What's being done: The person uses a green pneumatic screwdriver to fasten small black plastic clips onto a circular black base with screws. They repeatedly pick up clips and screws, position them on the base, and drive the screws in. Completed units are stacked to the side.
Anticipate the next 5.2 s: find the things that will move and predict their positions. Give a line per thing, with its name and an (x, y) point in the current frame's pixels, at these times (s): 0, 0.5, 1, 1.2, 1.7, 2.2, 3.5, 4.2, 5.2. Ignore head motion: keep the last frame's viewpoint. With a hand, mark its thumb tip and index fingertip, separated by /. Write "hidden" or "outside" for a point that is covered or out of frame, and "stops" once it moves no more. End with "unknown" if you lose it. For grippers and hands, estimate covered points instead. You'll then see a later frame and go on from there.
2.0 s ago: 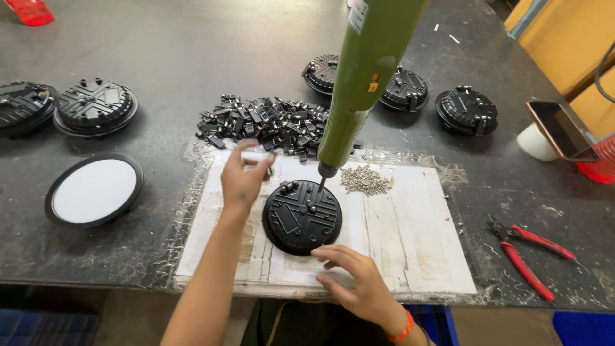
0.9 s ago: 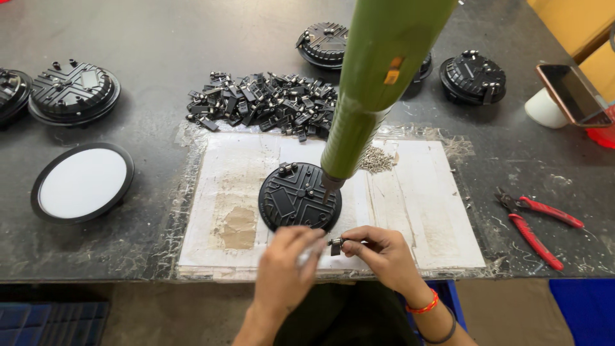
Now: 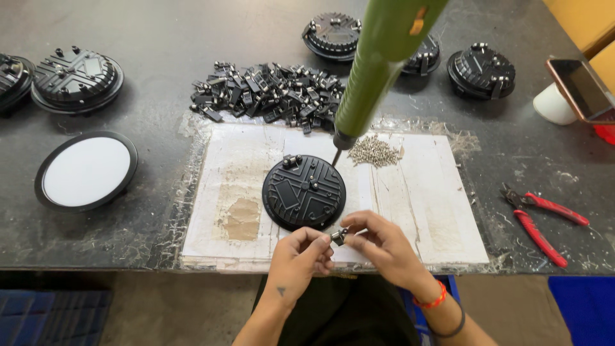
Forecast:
black plastic spring clip: (339, 235) (341, 261) (343, 279) (342, 275) (327, 225) (326, 226) stops
left hand: (327, 236)/(331, 245) (328, 250)/(338, 264) (337, 270)/(344, 270) (338, 280)/(341, 275) (323, 220)/(306, 211) (324, 222)/(308, 209) (326, 220)/(317, 222) stops
right hand: (351, 237)/(347, 235) (351, 268)/(348, 268) (354, 282)/(356, 276) (352, 279)/(349, 275) (319, 235)/(337, 231) (321, 238)/(337, 234) (401, 166)/(391, 162) (394, 176)/(392, 172) (379, 172)/(378, 167)

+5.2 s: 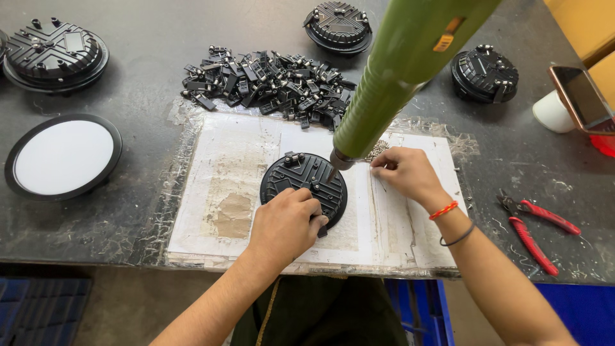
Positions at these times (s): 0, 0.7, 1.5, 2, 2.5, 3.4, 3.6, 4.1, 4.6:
green pneumatic screwdriver: (399, 69) (399, 69) (399, 69) (399, 69) (463, 102) (454, 133) (445, 143) (432, 154) (438, 115)
small silver screw: (372, 169) (338, 204) (331, 210) (331, 213) (331, 213) (331, 213) (331, 213) hidden hidden
left hand: (323, 218)/(314, 217) (327, 220)/(317, 218) (330, 223)/(319, 219) (330, 221)/(319, 218) (330, 219)/(320, 218) (331, 221)/(320, 220) (333, 224)/(321, 223) (339, 230)/(329, 227) (338, 225)/(328, 224)
right hand: (376, 171)/(374, 165) (345, 212)/(347, 201) (340, 216)/(338, 208) (355, 173)/(356, 152) (387, 121)/(406, 115) (388, 140)/(413, 129) (391, 147)/(416, 131) (385, 159)/(409, 142) (371, 142)/(394, 130)

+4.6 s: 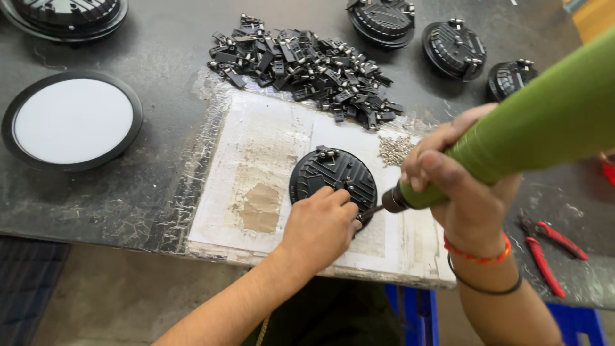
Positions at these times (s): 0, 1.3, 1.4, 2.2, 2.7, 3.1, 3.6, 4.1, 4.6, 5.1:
green pneumatic screwdriver: (509, 135) (547, 108) (552, 107) (417, 59) (417, 59) (417, 59) (417, 59) (417, 59) (529, 140) (519, 152)
small silver screw: hidden hidden hidden hidden (410, 175) (405, 188) (352, 213) (355, 219) stops
left hand: (357, 226)/(347, 224) (347, 220)/(338, 211) (346, 225)/(338, 202) (347, 235)/(319, 190) (345, 233)/(318, 189) (347, 234)/(320, 189) (348, 232)/(321, 188) stops
right hand: (433, 152)/(459, 143) (453, 150)/(471, 125) (456, 152)/(473, 125) (439, 168)/(436, 160) (412, 176)/(413, 173) (407, 188)/(406, 181) (361, 225)/(363, 223) (429, 120)/(432, 107) (474, 163)/(497, 148) (460, 172)/(484, 158)

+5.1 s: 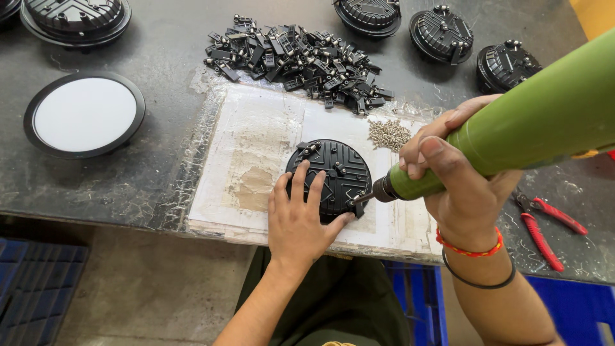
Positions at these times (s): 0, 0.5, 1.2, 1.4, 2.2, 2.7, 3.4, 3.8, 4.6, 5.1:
green pneumatic screwdriver: (509, 130) (507, 158) (528, 104) (537, 93) (499, 100) (491, 108) (490, 96) (489, 101) (519, 101) (520, 100)
round black base: (329, 181) (331, 182) (331, 175) (327, 164) (332, 183) (333, 184) (333, 183) (332, 183) (323, 179) (322, 179)
left hand: (349, 217)/(319, 173) (353, 220)/(322, 176) (341, 212)/(328, 171) (341, 203)/(335, 171) (350, 221)/(340, 202) (351, 222)/(341, 203) (351, 220)/(342, 202) (350, 211)/(347, 201) (348, 209)/(345, 211) (345, 216)/(342, 217)
right hand: (433, 140)/(456, 125) (416, 161)/(448, 141) (503, 121)/(483, 109) outside/(507, 87) (614, 141)/(452, 136) (588, 152)/(437, 146) (604, 137)/(432, 133) (592, 146)/(436, 131) outside/(466, 117) outside/(468, 121)

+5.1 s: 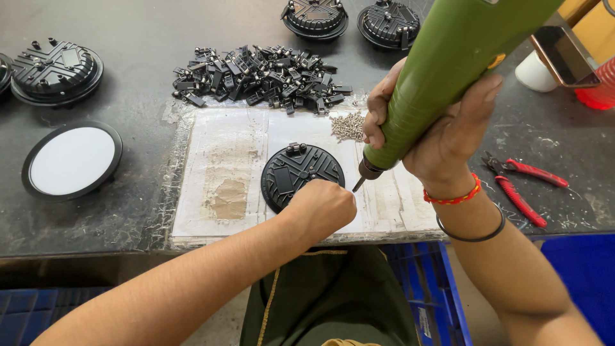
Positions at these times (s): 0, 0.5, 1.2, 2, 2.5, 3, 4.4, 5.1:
green pneumatic screwdriver: (437, 72) (311, 51) stops
red-handled cutting pliers: (519, 183) (519, 183) (509, 177) (361, 210) (362, 210) (385, 195) (533, 187) (533, 187)
left hand: (331, 213)/(329, 215) (341, 204)/(342, 200) (322, 212)/(308, 183) (317, 221)/(301, 195) (320, 221)/(305, 199) (320, 222)/(305, 203) (283, 186)/(269, 168) (274, 108)/(268, 84)
right hand: (514, 85)/(398, 101) (459, 126)/(412, 96) (480, 199)/(478, 175) (360, 230)/(337, 195) (368, 227)/(342, 198) (388, 206)/(373, 174) (487, 173)/(484, 169) (482, 171)/(479, 168)

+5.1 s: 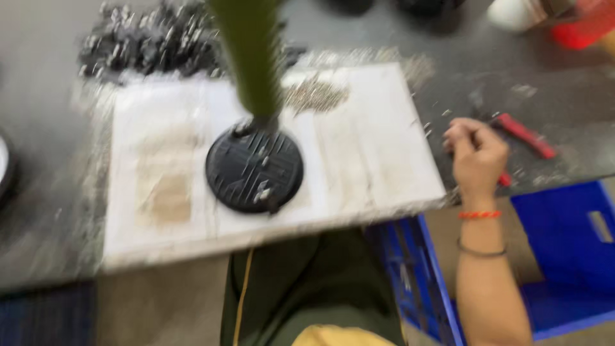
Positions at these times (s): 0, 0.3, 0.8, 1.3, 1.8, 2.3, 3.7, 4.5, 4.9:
green pneumatic screwdriver: (250, 53) (250, 53) (250, 53) (250, 53) (250, 53) (250, 53) (308, 38) outside (255, 22)
small silver screw: hidden hidden hidden hidden (433, 125) (290, 185) stops
left hand: (193, 78)/(178, 45) outside (152, 95)/(136, 60) (88, 146)/(64, 123) (196, 159)/(181, 142) (204, 154)/(190, 139) (204, 154)/(194, 141) (207, 155)/(197, 141) (207, 154)/(199, 143)
right hand: (456, 126)/(452, 122) (453, 133)/(450, 129) (458, 125)/(456, 122) (432, 124)/(437, 118) (434, 117)/(437, 111) (300, 183)/(294, 177) outside outside (252, 68)/(262, 31)

